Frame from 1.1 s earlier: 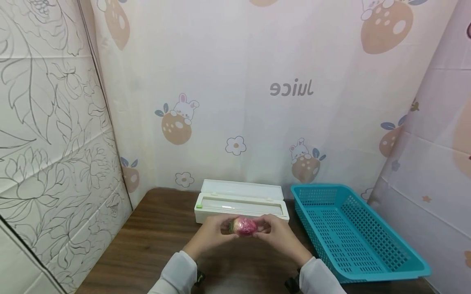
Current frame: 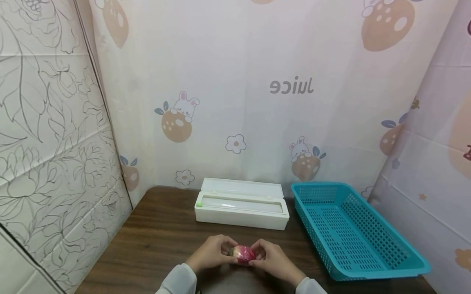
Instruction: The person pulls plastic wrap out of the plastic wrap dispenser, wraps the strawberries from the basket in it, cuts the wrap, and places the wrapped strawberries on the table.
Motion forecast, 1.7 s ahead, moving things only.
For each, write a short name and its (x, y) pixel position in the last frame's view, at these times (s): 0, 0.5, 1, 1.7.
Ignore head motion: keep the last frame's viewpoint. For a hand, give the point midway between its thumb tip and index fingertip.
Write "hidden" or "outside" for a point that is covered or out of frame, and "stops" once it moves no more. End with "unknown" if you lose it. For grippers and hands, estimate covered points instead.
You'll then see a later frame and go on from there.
left hand: (245, 255) (244, 257) (244, 254) (231, 236)
right hand: (257, 259) (256, 260) (253, 257) (263, 238)

